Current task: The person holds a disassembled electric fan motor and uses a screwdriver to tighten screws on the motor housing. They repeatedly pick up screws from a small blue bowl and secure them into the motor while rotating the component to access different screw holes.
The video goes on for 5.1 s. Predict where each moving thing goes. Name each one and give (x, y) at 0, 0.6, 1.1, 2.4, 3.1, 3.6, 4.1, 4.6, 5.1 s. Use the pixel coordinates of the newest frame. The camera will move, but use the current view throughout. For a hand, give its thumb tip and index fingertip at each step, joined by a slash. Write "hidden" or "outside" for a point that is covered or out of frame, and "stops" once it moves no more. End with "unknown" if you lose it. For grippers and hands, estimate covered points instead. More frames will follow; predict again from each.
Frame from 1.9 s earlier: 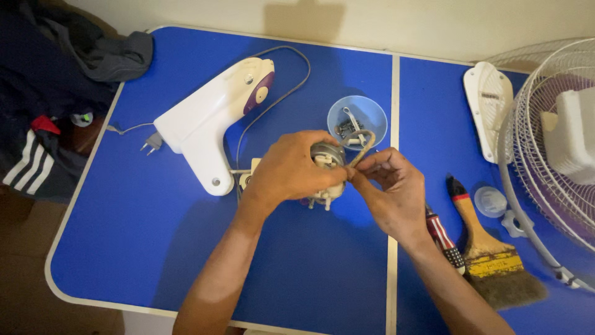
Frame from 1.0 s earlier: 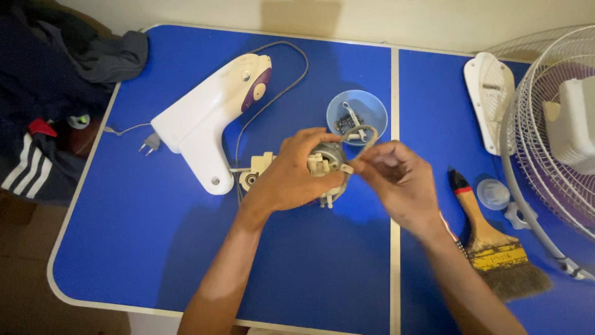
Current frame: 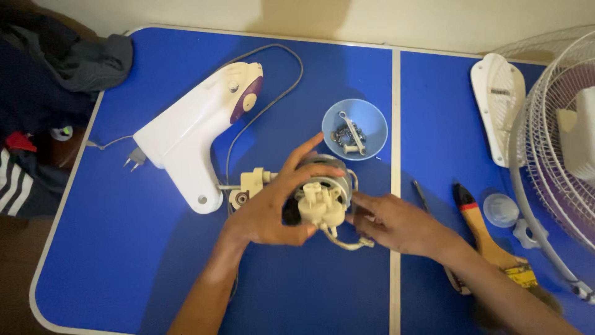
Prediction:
small metal screw: hidden hidden hidden (371, 237) (361, 239) stops
left hand: (309, 233)/(336, 175) (323, 229)/(324, 183) (318, 217)/(318, 172) (320, 210)/(318, 166) (320, 214)/(319, 170) stops
right hand: (352, 221)/(339, 199) (347, 225)/(352, 222) (373, 133)/(369, 123) (377, 246)/(378, 235) (364, 252)/(367, 245) (366, 245)/(367, 241) (361, 247)/(362, 236) (359, 242)/(360, 230) (367, 241)/(374, 233)

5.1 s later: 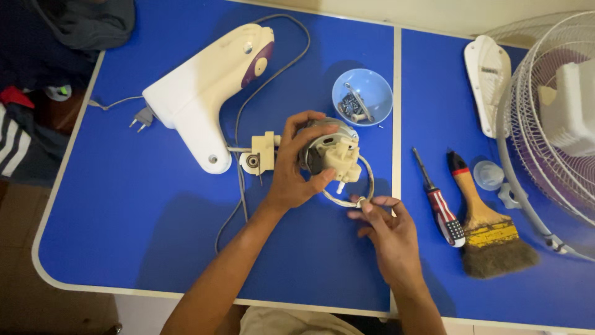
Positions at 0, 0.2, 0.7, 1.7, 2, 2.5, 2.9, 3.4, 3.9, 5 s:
fan motor with cream gearbox and cable: (332, 153) (332, 154) (333, 153) (334, 153) (335, 153) (323, 152) (320, 156) (322, 161) stops
screwdriver with American flag handle: (438, 199) (438, 199) (438, 199) (438, 199) (438, 199) (438, 198) (480, 192) (438, 220) (416, 222) (426, 203)
small metal screw: (361, 203) (369, 187) (366, 162) (367, 152) (367, 157) hidden hidden hidden hidden hidden
left hand: (334, 174)/(332, 132) (334, 175)/(333, 133) (332, 177)/(335, 132) (331, 177)/(336, 132) (335, 176)/(337, 135) (315, 166)/(320, 128) (313, 171)/(318, 130) (318, 175)/(323, 134) (321, 175)/(325, 135) (327, 177)/(329, 136)
right hand: (368, 207)/(374, 201) (377, 191)/(391, 181) (375, 165)/(399, 154) (366, 159)/(375, 149) (377, 153)/(373, 139) (426, 207)/(450, 199) (488, 202)/(474, 192) (448, 234)/(466, 227) (428, 236)/(446, 223) (430, 214)/(526, 188)

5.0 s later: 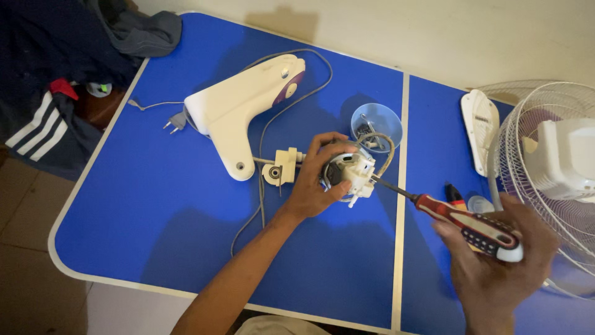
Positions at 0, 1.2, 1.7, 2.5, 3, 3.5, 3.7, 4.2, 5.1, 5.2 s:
fan motor with cream gearbox and cable: (349, 171) (348, 173) (352, 174) (357, 176) (357, 176) (333, 164) (332, 163) (336, 165) (343, 172) (344, 173)
screwdriver with American flag handle: (442, 210) (441, 219) (430, 220) (432, 210) (442, 232) (413, 211) (419, 200) (406, 213) (407, 203) (409, 207)
left hand: (349, 186)/(353, 151) (345, 183)/(351, 150) (351, 186)/(355, 154) (358, 187)/(362, 155) (356, 186)/(360, 158) (347, 185)/(329, 139) (353, 188)/(330, 140) (357, 187)/(336, 141) (362, 190)/(344, 148) (364, 192)/(346, 152)
right hand: (440, 225)/(524, 202) (436, 236)/(463, 198) (426, 241)/(455, 217) (426, 231)/(457, 196) (429, 259)/(443, 216) (406, 236)/(413, 187) (405, 220)/(418, 172) (397, 231)/(404, 195) (398, 219)/(424, 190) (406, 225)/(424, 192)

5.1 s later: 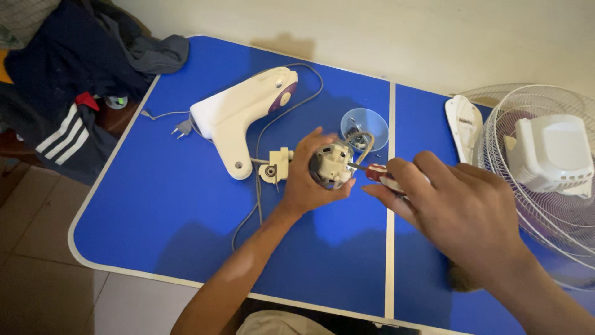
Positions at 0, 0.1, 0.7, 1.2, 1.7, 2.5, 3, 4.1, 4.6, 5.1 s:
screwdriver with American flag handle: (379, 174) (379, 175) (367, 178) (363, 179) (371, 172) (370, 180) (373, 175) (432, 188) (397, 210) (391, 203)
left hand: (350, 182)/(331, 142) (352, 183)/(332, 145) (345, 170)/(326, 154) (350, 174)/(335, 160) (350, 173)/(335, 159) (352, 176)/(338, 162) (355, 178)/(341, 163) (354, 175)/(324, 144) (329, 172)/(319, 151) (327, 167)/(321, 155)
right hand: (378, 196)/(398, 169) (383, 200)/(397, 170) (381, 208)/(371, 173) (362, 203)/(365, 171) (373, 199)/(382, 170) (419, 221)/(377, 170) (388, 206)/(377, 159) (428, 201)/(456, 189) (396, 224)/(417, 216) (382, 198)/(392, 189)

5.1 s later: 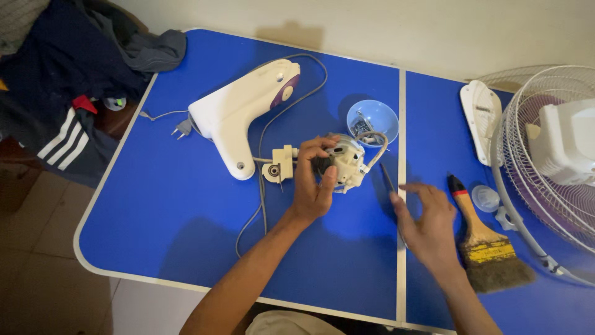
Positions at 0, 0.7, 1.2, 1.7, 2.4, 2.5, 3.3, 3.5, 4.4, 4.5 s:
fan motor with cream gearbox and cable: (340, 164) (334, 157) (329, 151) (328, 154) stops
flat metal link arm: (366, 125) (366, 125) (379, 117) hidden hidden hidden hidden hidden hidden hidden
left hand: (333, 167)/(326, 155) (319, 160)/(313, 150) (305, 158)/(301, 149) (305, 161)/(299, 155) stops
right hand: (393, 198)/(403, 187) (397, 123)/(397, 118) (385, 119)/(376, 120) (379, 126)/(373, 122) (376, 122)/(368, 118) (375, 122)/(367, 116) (368, 130)/(364, 127) (371, 125)/(365, 124) (377, 128)/(369, 120) (378, 125)/(370, 118)

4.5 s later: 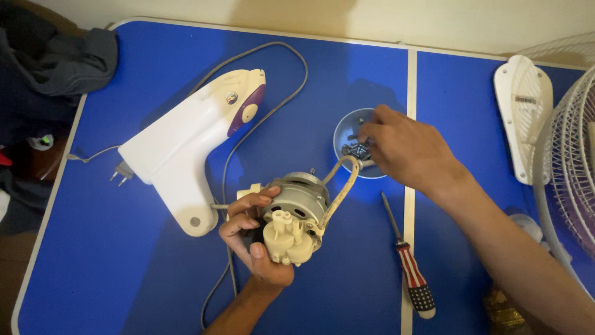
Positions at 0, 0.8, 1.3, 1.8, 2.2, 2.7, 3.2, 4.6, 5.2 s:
fan motor with cream gearbox and cable: (294, 219) (293, 221) (293, 222) (294, 220) (295, 218) (294, 220) (294, 222) (303, 224) (302, 229)
flat metal link arm: hidden (419, 106) (413, 145) (411, 148) (410, 150) stops
small metal screw: hidden hidden hidden hidden hidden (372, 150) (289, 207) (271, 218) (267, 217)
left hand: (258, 240)/(255, 221) (256, 242)/(254, 224) (256, 243)/(254, 221) (257, 244)/(254, 223) (258, 243)/(257, 221) (260, 241)/(258, 219) (285, 237)/(268, 218) (297, 240)/(270, 210) (294, 242)/(270, 212)
right hand: (372, 146)/(361, 135) (417, 120)/(424, 100) (415, 142)/(414, 141) (377, 149)/(374, 148) (380, 142)/(379, 137) (383, 156)/(375, 148) (301, 214)/(300, 202) (272, 231)/(284, 216) (256, 224)/(292, 204)

